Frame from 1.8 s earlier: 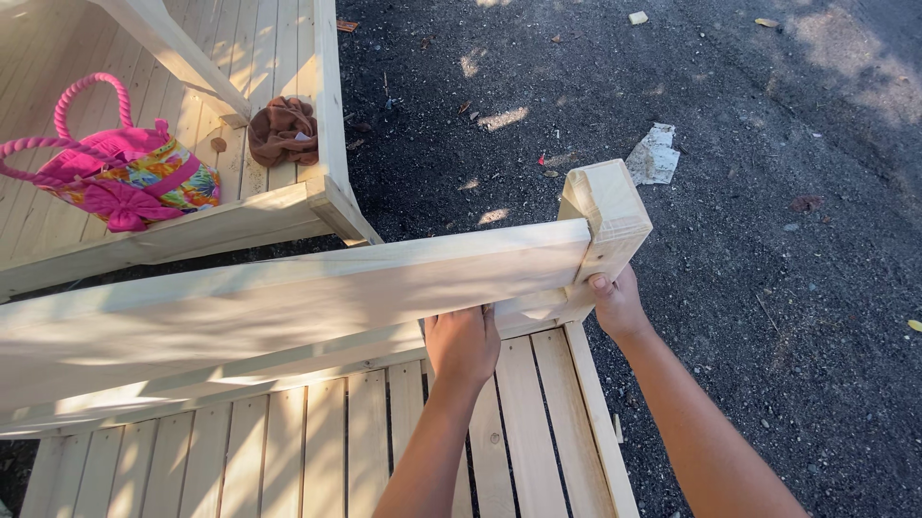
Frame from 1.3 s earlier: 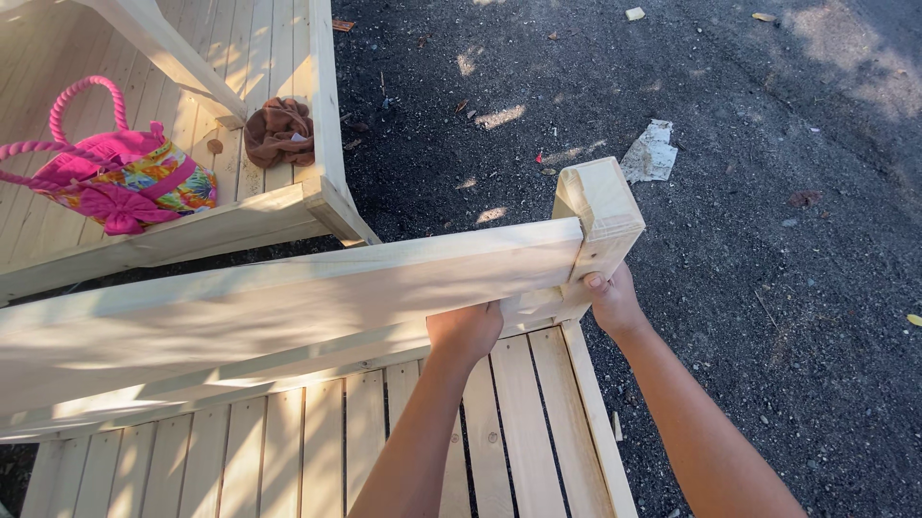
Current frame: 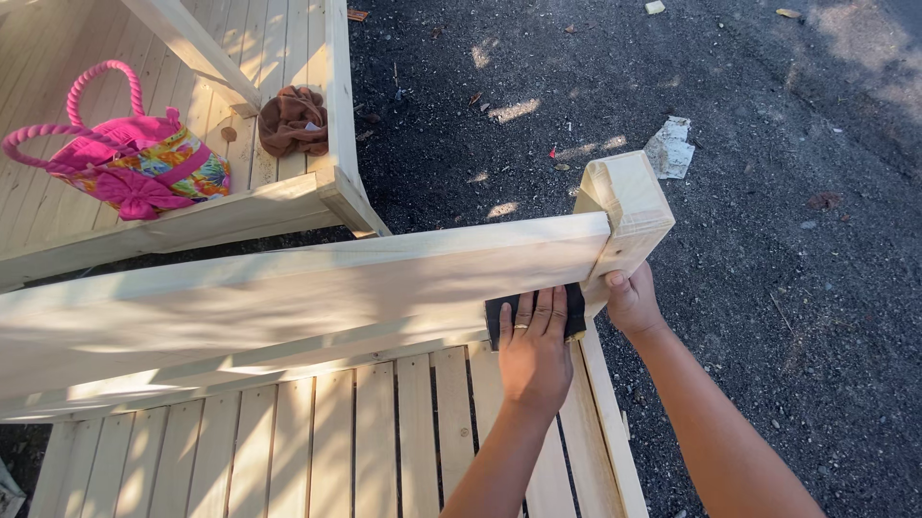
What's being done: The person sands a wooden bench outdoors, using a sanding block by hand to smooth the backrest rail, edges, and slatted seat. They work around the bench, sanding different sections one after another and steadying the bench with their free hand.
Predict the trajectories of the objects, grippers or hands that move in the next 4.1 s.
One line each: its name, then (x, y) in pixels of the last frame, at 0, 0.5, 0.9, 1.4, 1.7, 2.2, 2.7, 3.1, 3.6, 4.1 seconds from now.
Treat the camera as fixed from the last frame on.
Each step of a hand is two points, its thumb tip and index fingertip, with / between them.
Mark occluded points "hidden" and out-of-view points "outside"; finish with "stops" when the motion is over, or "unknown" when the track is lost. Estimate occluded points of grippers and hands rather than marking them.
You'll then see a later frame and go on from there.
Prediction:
black sandpaper pad: (534, 314) (380, 343) (471, 328) (537, 315) (367, 352) (480, 319) (478, 308) (486, 316) (339, 343) (299, 339)
left hand: (556, 338)/(554, 289) (419, 360)/(405, 311) (477, 345)/(491, 308) (525, 331)/(551, 298) (396, 385)/(391, 333) (501, 329)/(502, 289) (501, 313)/(497, 288) (505, 332)/(504, 294) (377, 351)/(357, 315) (334, 341)/(321, 312)
right hand: (617, 280)/(591, 249) (620, 277)/(597, 242) (627, 275)/(603, 243) (632, 279)/(609, 234) (635, 280)/(614, 230) (631, 280)/(609, 240) (631, 277)/(612, 236) (636, 280)/(624, 232) (629, 268)/(617, 225) (650, 259)/(637, 216)

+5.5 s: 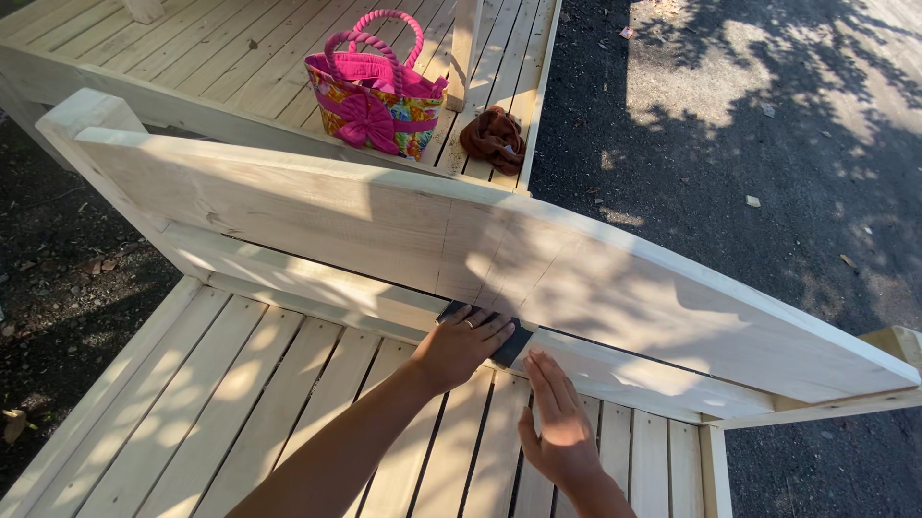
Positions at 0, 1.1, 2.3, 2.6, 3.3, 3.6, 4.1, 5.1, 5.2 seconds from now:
black sandpaper pad: (487, 331) (536, 365) (542, 351) (539, 358) (464, 328) (583, 358) (563, 342) (553, 353) (462, 321)
left hand: (485, 349)/(508, 325) (479, 336)/(469, 302) (457, 330)/(444, 296) (458, 325)/(446, 289) (367, 329)/(356, 271) (360, 326)/(358, 273) (409, 342)/(412, 289) (350, 337)/(346, 278) (332, 326)/(316, 268)
right hand: (532, 407)/(529, 361) (527, 382)/(531, 333) (524, 370)/(532, 333) (523, 368)/(537, 327) (457, 347)/(471, 310) (559, 375)/(568, 333) (549, 353)/(548, 316) (533, 370)/(560, 328) (454, 337)/(470, 296)

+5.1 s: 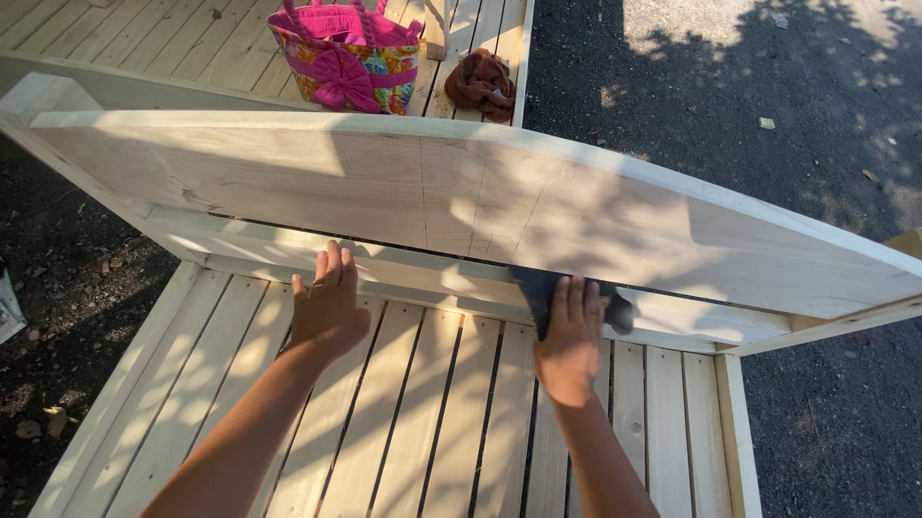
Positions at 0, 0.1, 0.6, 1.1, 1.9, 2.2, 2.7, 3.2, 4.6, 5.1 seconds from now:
black sandpaper pad: (565, 305) (467, 282) (622, 303) (371, 249) (319, 244) (299, 228) (301, 222) (328, 224) (329, 227) (322, 233)
left hand: (354, 311)/(342, 251) (335, 302)/(310, 244) (320, 306)/(289, 252) (328, 280)/(285, 250) (258, 291)/(209, 268) (267, 290)/(222, 269) (262, 301)/(224, 278) (289, 291)/(266, 268) (254, 239)/(232, 197) (252, 239)/(232, 194)
right hand: (546, 324)/(570, 279) (461, 300)/(472, 256) (590, 312)/(610, 276) (385, 273)/(372, 229) (346, 270)/(303, 220) (312, 251)/(289, 200) (312, 256)/(290, 207) (295, 235)/(289, 199) (283, 255)/(288, 217) (268, 244)/(248, 191)

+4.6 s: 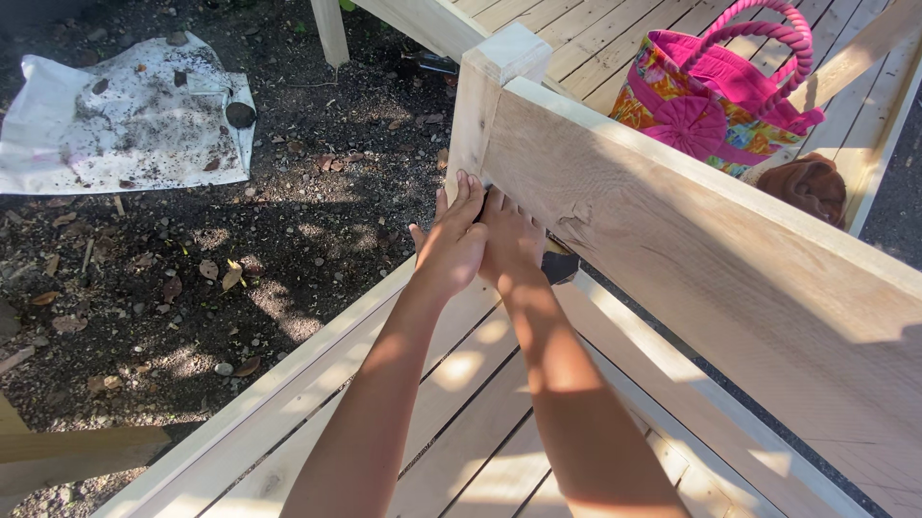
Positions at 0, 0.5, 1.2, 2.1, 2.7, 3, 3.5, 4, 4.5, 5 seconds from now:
black sandpaper pad: (536, 248) (542, 260) (545, 256) (536, 230) (563, 272) (568, 275) (574, 278) (555, 247) (557, 266) (585, 295)
left hand: (477, 230)/(476, 176) (474, 229)/(479, 174) (480, 222)/(481, 169) (481, 213)/(477, 165) (475, 237)/(480, 198) (487, 237)/(479, 195) (496, 237)/(489, 199) (494, 240)/(489, 201) (498, 242)/(492, 205) (448, 228)/(438, 207)
right hand: (479, 251)/(501, 215) (482, 239)/(501, 183) (488, 230)/(511, 174) (481, 240)/(503, 191) (515, 252)/(523, 195) (513, 261)/(531, 198) (523, 256)/(542, 199) (509, 253)/(533, 229) (507, 247)/(532, 190) (554, 293)/(560, 238)

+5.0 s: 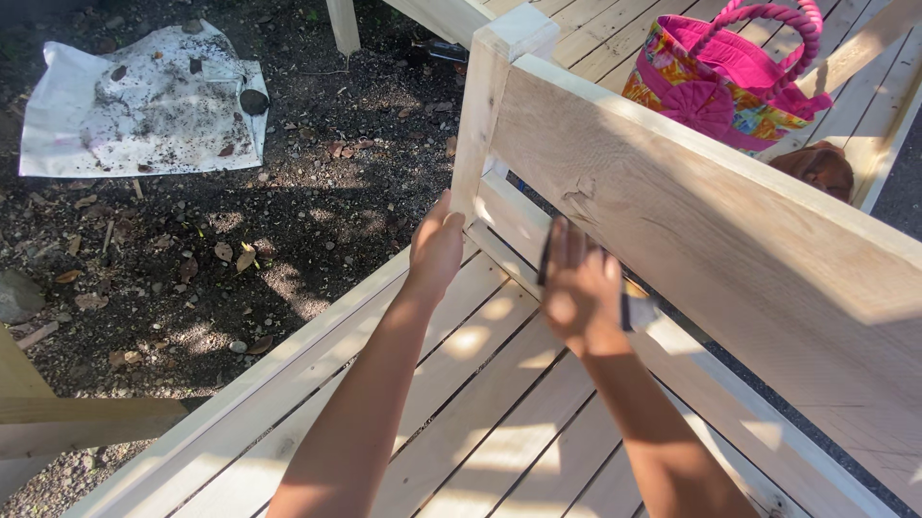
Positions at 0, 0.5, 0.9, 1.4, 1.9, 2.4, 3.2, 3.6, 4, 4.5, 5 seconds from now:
black sandpaper pad: (594, 285) (560, 250) (643, 307) (691, 375) (574, 263) (813, 472) (760, 468) (652, 350) (722, 412) (709, 413) (724, 424)
left hand: (455, 215)/(445, 195) (465, 218)/(463, 196) (434, 218)/(434, 197) (441, 240)/(443, 224) (484, 264)/(487, 230) (660, 308)/(659, 286) (596, 273)/(593, 273) (580, 273)/(580, 250) (601, 307)/(610, 266) (602, 316)/(610, 274) (598, 317)/(610, 274)
right hand: (562, 283)/(569, 227) (531, 241)/(539, 189) (613, 326)/(589, 283) (657, 393)/(634, 350) (557, 296)/(534, 258) (765, 485)/(735, 436) (724, 477)/(702, 434) (626, 372)/(615, 332) (669, 412)/(672, 367) (660, 396)/(676, 356) (661, 389)/(684, 347)

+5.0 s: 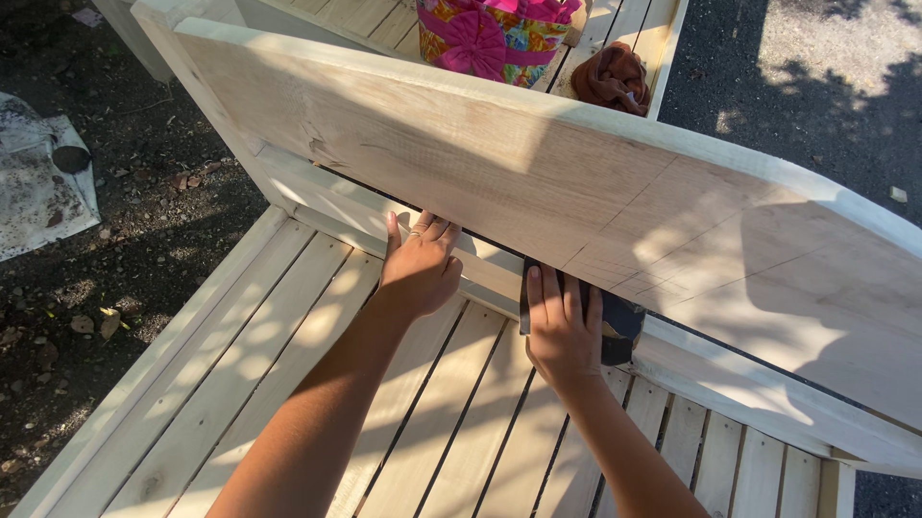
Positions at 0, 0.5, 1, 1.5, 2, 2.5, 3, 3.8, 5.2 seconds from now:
black sandpaper pad: (579, 317) (548, 293) (556, 292) (533, 283) (631, 329) (572, 292) (561, 285) (663, 359) (789, 430)
left hand: (450, 260)/(452, 216) (450, 257)/(451, 220) (448, 251)/(452, 215) (445, 259)/(446, 206) (452, 269)/(462, 222) (450, 283)/(465, 219) (444, 283)/(464, 223) (432, 278)/(465, 227) (416, 281)/(439, 226)
right hand: (524, 306)/(527, 260) (515, 288)/(518, 246) (521, 287)/(510, 250) (502, 305)/(477, 273) (570, 324)/(582, 271) (517, 272)/(527, 256) (514, 271)/(528, 265) (628, 366)/(601, 335) (753, 430)/(710, 395)

